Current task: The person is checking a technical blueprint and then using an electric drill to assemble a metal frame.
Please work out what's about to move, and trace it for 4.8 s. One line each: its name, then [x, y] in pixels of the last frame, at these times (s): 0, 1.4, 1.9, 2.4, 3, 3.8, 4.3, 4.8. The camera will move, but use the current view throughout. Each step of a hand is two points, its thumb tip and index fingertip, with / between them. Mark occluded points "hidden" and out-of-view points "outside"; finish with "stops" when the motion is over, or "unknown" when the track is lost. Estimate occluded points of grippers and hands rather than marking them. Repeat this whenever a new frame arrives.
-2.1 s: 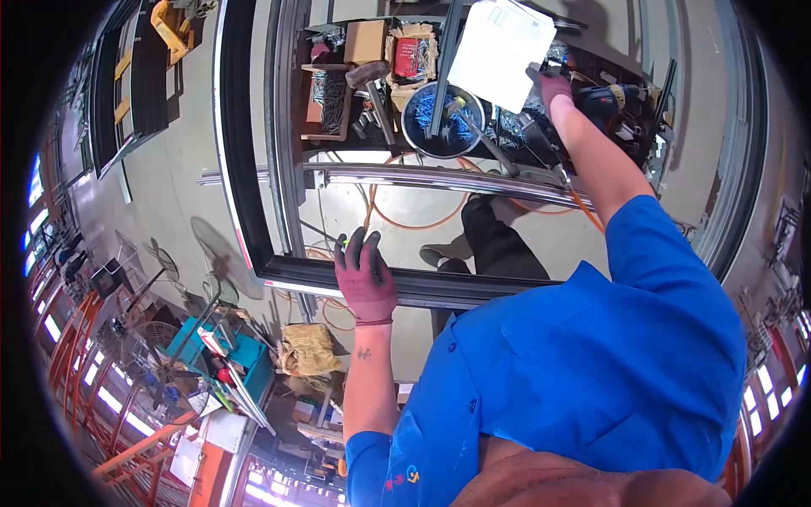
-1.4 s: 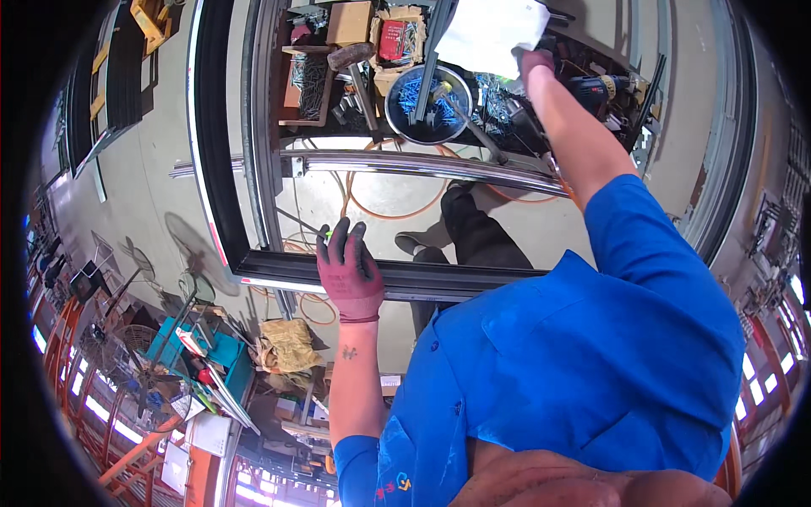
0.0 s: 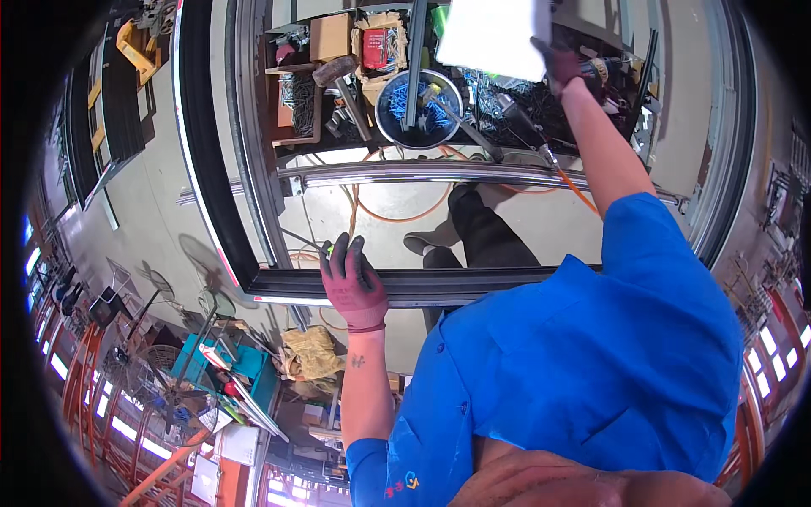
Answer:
white blueprint sheets: [494, 34] [467, 34] stops
green tape measure: [328, 251] hidden [333, 247] [339, 282] [348, 327] [371, 321] [429, 288] [476, 302]
red and black marker: hidden hidden hidden hidden [361, 342] [407, 280] [437, 240] [505, 261]
left hand: [359, 260]/[360, 239] [358, 258]/[358, 240] [363, 252]/[365, 234] [366, 260]/[360, 235] [338, 320]/[340, 296] [340, 318]/[349, 300] [263, 278]/[276, 269] [245, 271]/[250, 264]
right hand: [531, 40]/[535, 40] [554, 147]/[555, 143] [567, 143]/[569, 141] [573, 156]/[571, 129] [345, 350]/[328, 320] [356, 321]/[343, 295] [435, 285]/[430, 255] [473, 298]/[488, 266]

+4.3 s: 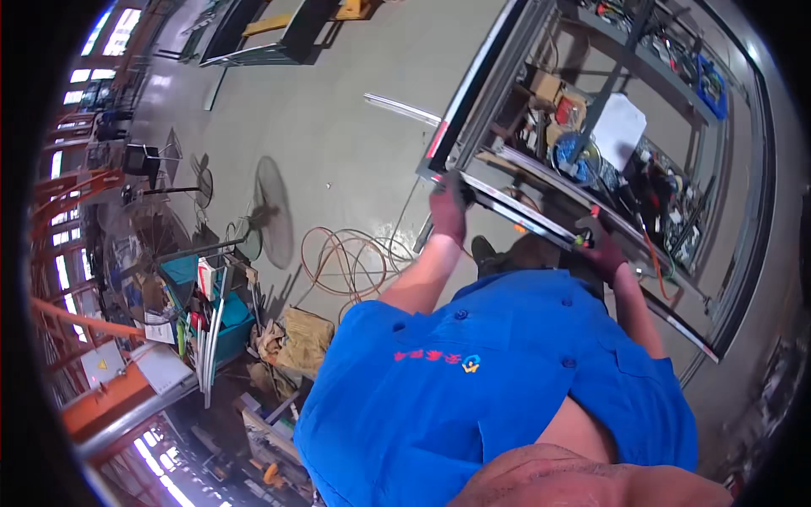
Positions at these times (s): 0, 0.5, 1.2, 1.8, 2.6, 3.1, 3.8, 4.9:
green tape measure: [582, 240] [604, 267] [626, 272] [653, 297] [661, 310] [664, 314] [661, 316] hidden
red and black marker: [594, 214] [624, 249] [644, 262] [675, 295] [677, 301] [677, 351] [660, 355] [662, 304]
left hand: [453, 173]/[462, 178] [417, 170]/[421, 170] [418, 167]/[420, 169] [455, 196]/[459, 203] [653, 302]/[649, 317] [653, 301]/[651, 319] [649, 313]/[640, 319] [643, 319]/[640, 330]
right hand: [577, 249]/[579, 228] [594, 273]/[607, 257] [613, 276]/[629, 263] [645, 299]/[665, 291] [657, 311]/[672, 299] [670, 348]/[671, 337] [656, 351]/[657, 342] [658, 309]/[658, 299]

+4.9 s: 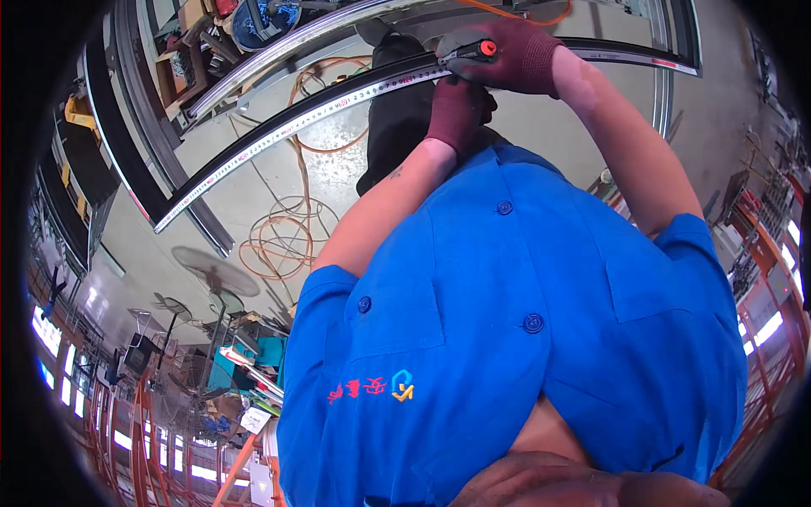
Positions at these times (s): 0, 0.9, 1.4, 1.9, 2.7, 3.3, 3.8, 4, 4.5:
green tape measure: hidden hidden hidden hidden hidden hidden hidden [495, 75] [467, 54]
red and black marker: [468, 52] [466, 52] [465, 52] [466, 52] [468, 53] [467, 54] [477, 44] [515, 43] [507, 133]
left hand: [483, 86]/[492, 104] [481, 85]/[490, 95] [480, 82]/[490, 102] [481, 83]/[489, 98] [481, 82]/[490, 99] [486, 93]/[490, 106] [477, 75]/[492, 88] [480, 88]/[485, 97] [445, 92]/[462, 92]
right hand: [460, 69]/[455, 51] [461, 76]/[459, 63] [460, 79]/[462, 68] [463, 76]/[467, 66] [461, 70]/[459, 62] [463, 76]/[457, 64] [461, 61]/[451, 47] [498, 55]/[483, 31] [504, 156]/[494, 124]

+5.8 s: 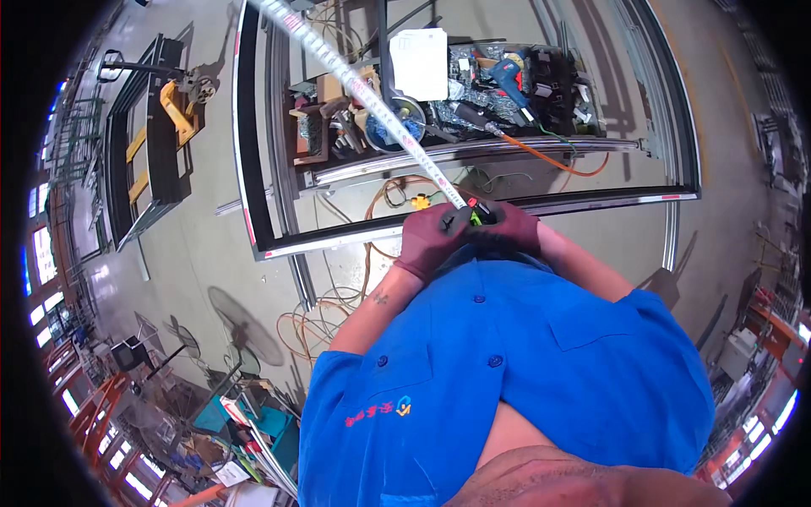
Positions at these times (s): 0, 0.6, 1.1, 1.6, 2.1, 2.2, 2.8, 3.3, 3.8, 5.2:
green tape measure: [478, 215] [523, 120] [508, 112] [492, 105] stops
red and black marker: [480, 209] [526, 109] hidden hidden hidden hidden hidden hidden hidden hidden
small mallet with yellowish head: [428, 128] [428, 128] [428, 128] [424, 130] [449, 116] [437, 126] [478, 125] [511, 176] [583, 169] [606, 177]
small black profile block: hidden hidden hidden hidden hidden hidden hidden [480, 163] [456, 169] [517, 187]
left hand: [468, 220]/[463, 215] [341, 208]/[331, 202] [343, 206]/[334, 199] [348, 206]/[337, 200] [355, 202]/[344, 199] [354, 203]/[344, 203] [359, 203]/[345, 198] [468, 177]/[469, 152] [458, 177]/[458, 169] [518, 190]/[519, 189]
right hand: [468, 234]/[460, 221] [514, 118]/[525, 127] [454, 111]/[460, 102] [399, 143]/[414, 126] [431, 129]/[439, 122] [427, 129]/[437, 124] [472, 128]/[464, 122] [490, 171]/[490, 173] [581, 160]/[572, 159] [605, 175]/[601, 168]

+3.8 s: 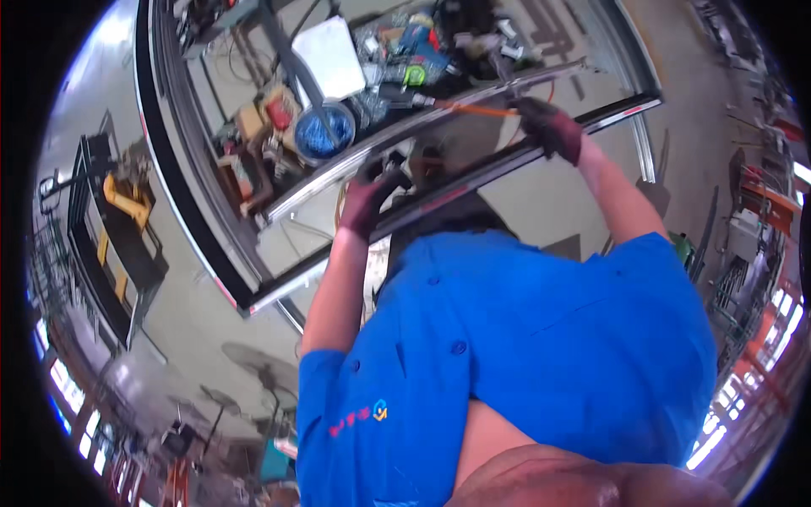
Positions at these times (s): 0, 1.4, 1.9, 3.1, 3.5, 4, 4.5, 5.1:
small mallet with yellowish head: [530, 117] [558, 115] [557, 128] [548, 105] [506, 112] [486, 122] [494, 114] [477, 86]
small black profile block: [395, 165] [466, 159] [465, 160] [466, 165] stops
left hand: [400, 174]/[398, 163] [467, 163]/[468, 160] [467, 174]/[467, 165] [473, 181]/[463, 164] [475, 183]/[458, 162] stops
right hand: [524, 110]/[515, 110] [556, 115]/[549, 108] [555, 114]/[548, 108] [551, 120]/[541, 111] [541, 127]/[525, 125] [522, 121]/[508, 127] [524, 126]/[511, 126] [506, 107]/[496, 112]

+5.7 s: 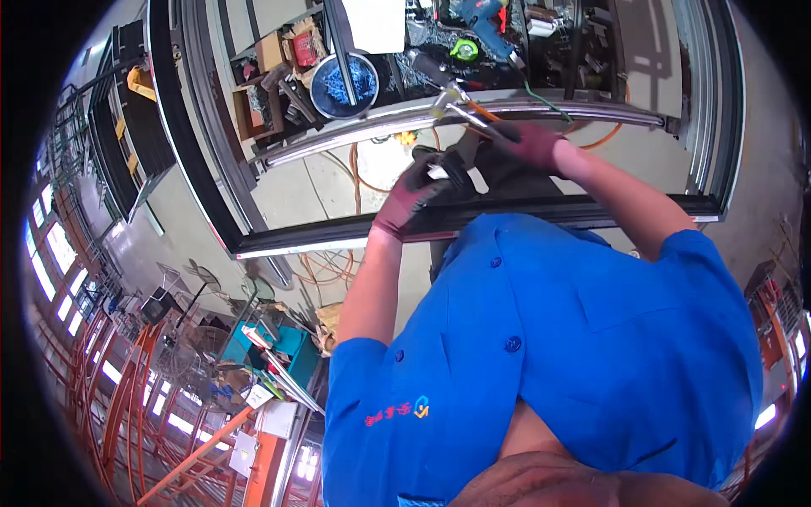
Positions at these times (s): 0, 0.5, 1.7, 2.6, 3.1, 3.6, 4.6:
small mallet with yellowish head: [479, 124] [433, 85] hidden hidden hidden hidden hidden
small black profile block: [440, 172] [388, 95] hidden hidden hidden hidden hidden
blue electric drill: [483, 18] [483, 18] [442, 150] [460, 162] [512, 78] [509, 97] [472, 109]
left hand: [445, 185]/[442, 157] [396, 113]/[374, 86] [372, 147]/[408, 135] [361, 232]/[361, 207] [363, 202]/[352, 186] [358, 206]/[351, 194] [353, 213]/[348, 200]
right hand: [493, 145]/[489, 127] [447, 104]/[447, 86] [516, 189]/[506, 162] [483, 228]/[463, 213] [525, 87]/[500, 73] [517, 79]/[497, 69] [473, 98]/[453, 102]

